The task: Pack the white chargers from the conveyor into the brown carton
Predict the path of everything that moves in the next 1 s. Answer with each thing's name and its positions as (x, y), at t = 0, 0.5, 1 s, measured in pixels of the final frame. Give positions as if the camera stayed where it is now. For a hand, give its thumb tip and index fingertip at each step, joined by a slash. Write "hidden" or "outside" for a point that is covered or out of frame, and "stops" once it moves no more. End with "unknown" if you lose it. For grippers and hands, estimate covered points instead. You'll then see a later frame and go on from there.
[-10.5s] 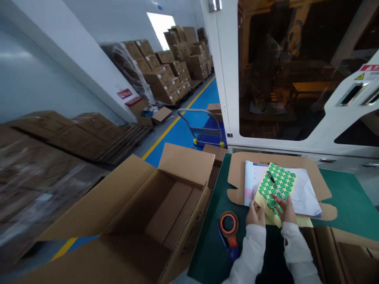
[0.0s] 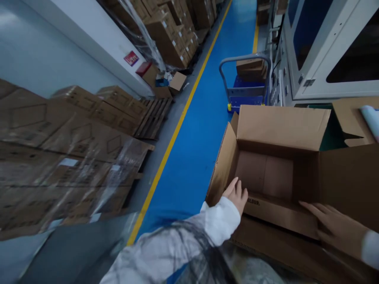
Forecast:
flat brown box marked COLOUR: (278, 215) (263, 201) (262, 203)
left hand: (238, 203)/(243, 188) (232, 191)/(242, 184) (223, 204)/(241, 187)

